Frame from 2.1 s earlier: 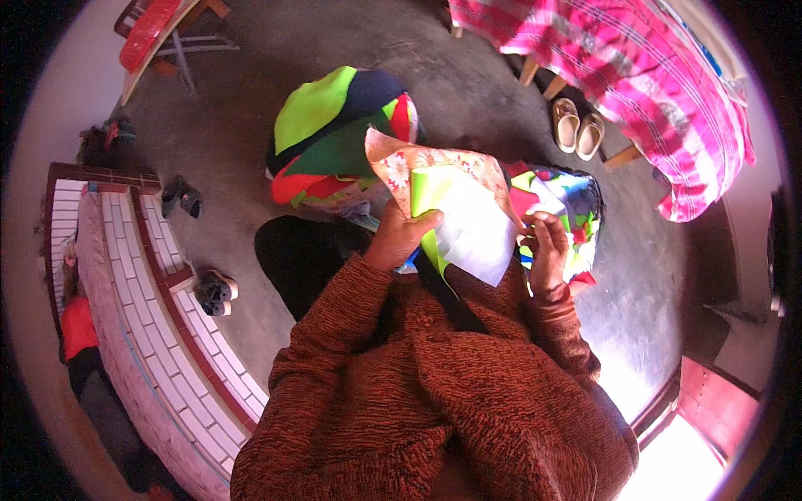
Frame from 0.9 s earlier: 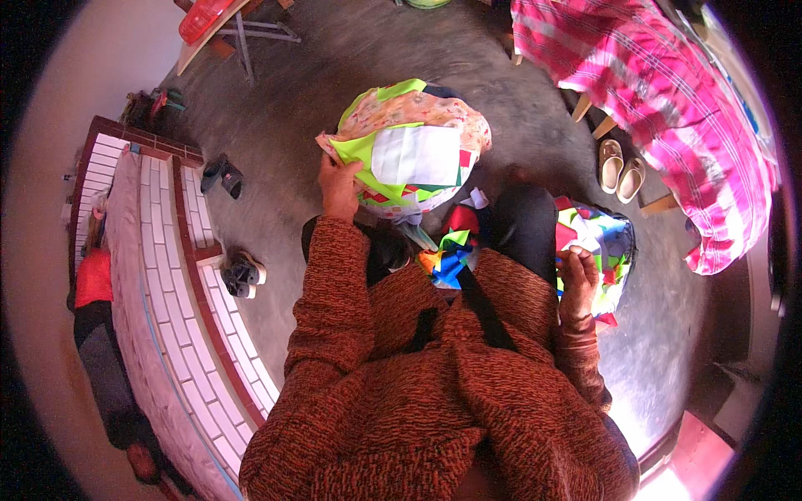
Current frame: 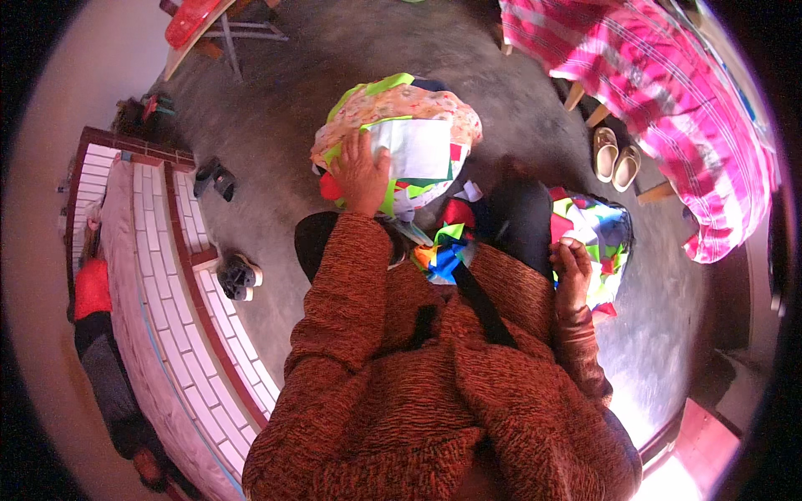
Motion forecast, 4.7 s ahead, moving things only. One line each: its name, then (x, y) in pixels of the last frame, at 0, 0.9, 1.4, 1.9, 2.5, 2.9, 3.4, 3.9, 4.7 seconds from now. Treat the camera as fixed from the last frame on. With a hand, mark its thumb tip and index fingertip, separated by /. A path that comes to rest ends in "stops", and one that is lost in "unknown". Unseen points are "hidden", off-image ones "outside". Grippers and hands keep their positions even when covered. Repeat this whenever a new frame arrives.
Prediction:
white fabric piece: hidden (580, 270) (580, 256) (580, 254) (620, 237) (585, 165) (466, 185) (456, 183) (442, 176)
small lime green fabric piece: hidden hidden hidden hidden hidden (581, 205) (469, 228) (461, 228) (442, 223)
left hand: (382, 153)/(362, 135) (366, 154)/(352, 136) (363, 157)/(350, 138) (380, 164)/(359, 144) (386, 160)/(363, 140) (389, 156)/(363, 137) (438, 188)/(458, 181) (445, 206)/(451, 190) (427, 192)/(425, 171)
right hand: (563, 245)/(561, 241) (563, 285)/(565, 283) (582, 273)/(606, 271) (579, 268)/(588, 267) (626, 249)/(629, 242) (608, 195)/(603, 168) (492, 186)/(465, 179) (483, 186)/(463, 179) (471, 202)/(478, 158)

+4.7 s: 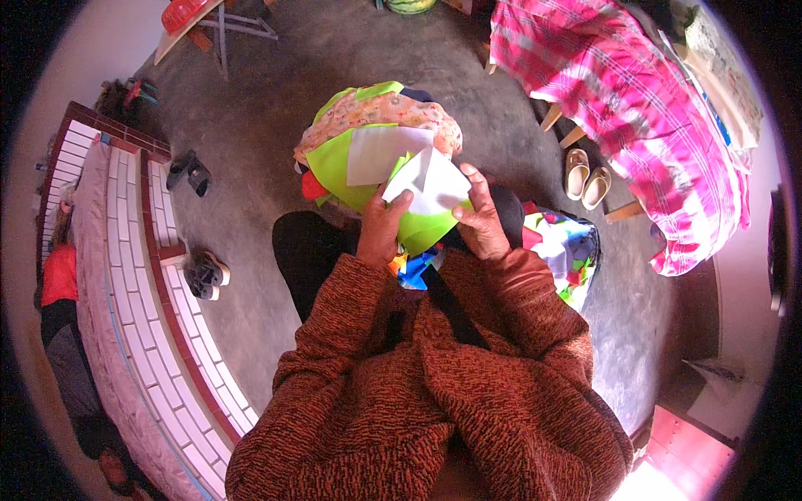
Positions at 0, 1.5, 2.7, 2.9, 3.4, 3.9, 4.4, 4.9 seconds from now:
white fabric piece: (429, 182) (444, 190) (368, 65) (340, 119) stops
small lime green fabric piece: (425, 227) (409, 233) (364, 216) (365, 220) (371, 220) (374, 216) (375, 217) (395, 242)
left hand: (413, 196)/(412, 176) (405, 220)/(403, 175) (357, 228)/(369, 194) (360, 229)/(372, 196) (367, 230)/(384, 198) (370, 229)/(382, 195) (370, 228)/(381, 195) (392, 243)/(406, 211)
right hand: (455, 208)/(464, 168) (493, 184)/(478, 168) (357, 94)/(361, 79) (342, 159)/(335, 137) (363, 137)/(355, 126) (384, 95)/(393, 69) (384, 145)/(379, 112) (395, 235)/(390, 205)

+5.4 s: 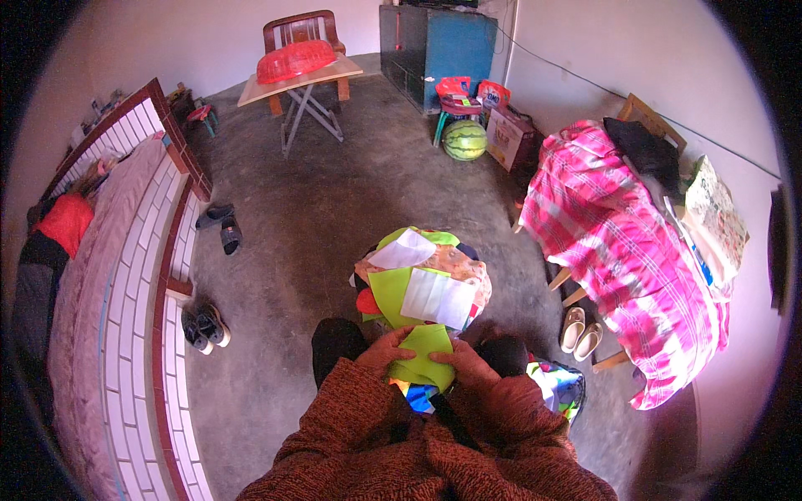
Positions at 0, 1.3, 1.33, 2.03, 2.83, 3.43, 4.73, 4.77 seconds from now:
small lime green fabric piece: (425, 354) (433, 341) (432, 341) (435, 354) (433, 345) (429, 339) (430, 332) (430, 332)
left hand: (417, 359)/(428, 340) (400, 327)/(408, 323) (400, 327)/(407, 323) (412, 341)/(423, 339) (401, 328)/(420, 331) (416, 349)/(421, 331) stops
right hand: (433, 356)/(424, 345) (449, 335)/(446, 320) (448, 336)/(446, 320) (439, 347)/(432, 328) (439, 342)/(445, 324) (414, 373)/(427, 330) (422, 356)/(429, 334) (422, 356)/(430, 333)

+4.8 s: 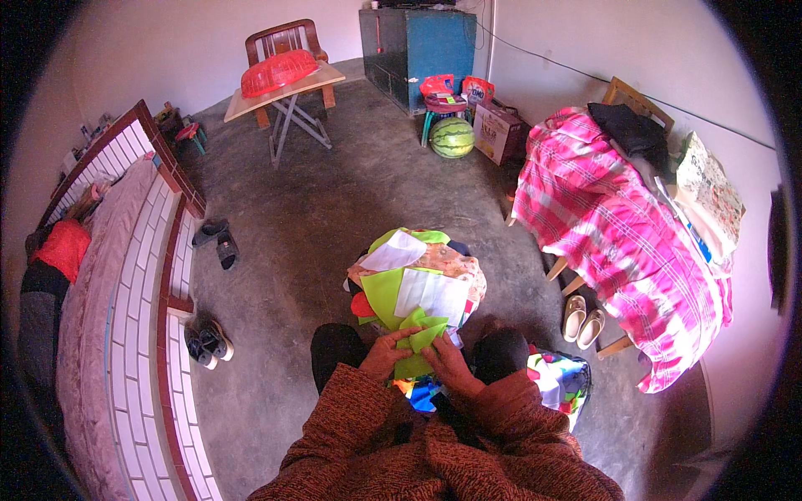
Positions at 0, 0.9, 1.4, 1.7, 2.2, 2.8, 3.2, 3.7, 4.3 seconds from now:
small lime green fabric piece: (426, 331) (453, 332) (477, 286) (504, 216) (444, 260) (455, 258) stops
small lime green fabric piece: (410, 357) (415, 343) (400, 338) (407, 339) (404, 340) (429, 261) (428, 274) (431, 267) (431, 267)
left hand: (416, 354)/(423, 331) (406, 344)/(406, 324) (398, 339)/(399, 317) (402, 343)/(403, 321) (404, 342)/(405, 322) (429, 266)/(431, 238) (411, 278)/(415, 256) (427, 283)/(426, 264) (425, 292)/(426, 273)
right hand: (420, 355)/(426, 333) (465, 319)/(447, 318) (495, 270)/(474, 266) (491, 232)/(493, 221) (421, 280)/(423, 257) (497, 312)/(501, 293) (517, 332)/(520, 318) (528, 343)/(530, 334) (513, 403)/(539, 389)

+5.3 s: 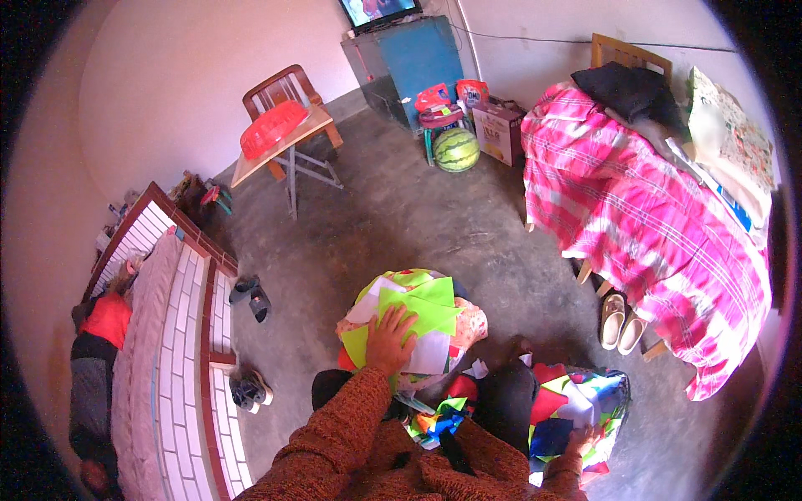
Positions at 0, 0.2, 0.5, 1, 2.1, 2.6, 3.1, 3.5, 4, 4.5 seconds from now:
large lime green fabric pieces: hidden hidden hidden hidden (587, 431) (610, 394) (540, 354) (507, 364) (488, 375) (460, 393)
bunch of white and lime fabric scraps: hidden hidden hidden hidden (610, 409) (636, 403) (587, 372) (558, 371) (528, 369) (477, 374)
right hand: (564, 433)/(589, 423) (569, 429)/(589, 422) (571, 425)/(584, 422) (578, 426)/(583, 428) (614, 411)/(614, 406) (615, 395)/(624, 362) (535, 346)/(524, 302) (525, 363)/(499, 337) (512, 374)/(485, 354) (481, 376)/(465, 364)

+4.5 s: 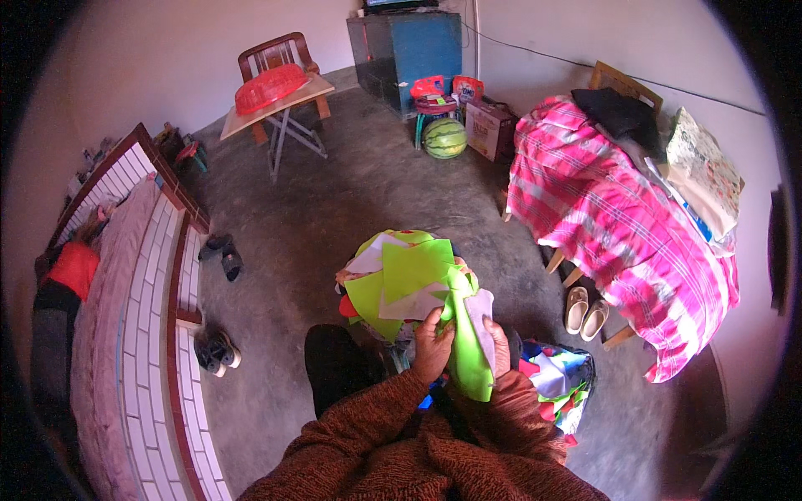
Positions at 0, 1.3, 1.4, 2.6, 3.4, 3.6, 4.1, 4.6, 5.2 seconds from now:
large lime green fabric pieces: (466, 338) (444, 352) (441, 353) (421, 359) (299, 297) (331, 287) (395, 263) (396, 268) (380, 283)
bunch of white and lime fabric scraps: (482, 321) (476, 324) (475, 325) (463, 342) (512, 336) (512, 337) (508, 337) (505, 334) (497, 335)
left hand: (456, 322)/(457, 311) (426, 313)/(426, 312) (427, 313)/(426, 312) (405, 312)/(400, 310) (286, 259)/(285, 254) (311, 234)/(314, 230) (345, 255)/(351, 253) (366, 277)/(368, 268) (359, 292)/(353, 283)
right hand: (488, 321)/(470, 312) (469, 333)/(454, 319) (470, 335)/(453, 321) (463, 352)/(444, 331) (509, 339)/(507, 315) (511, 340)/(509, 314) (504, 339)/(503, 319) (502, 337)/(500, 319) (497, 334)/(493, 313)

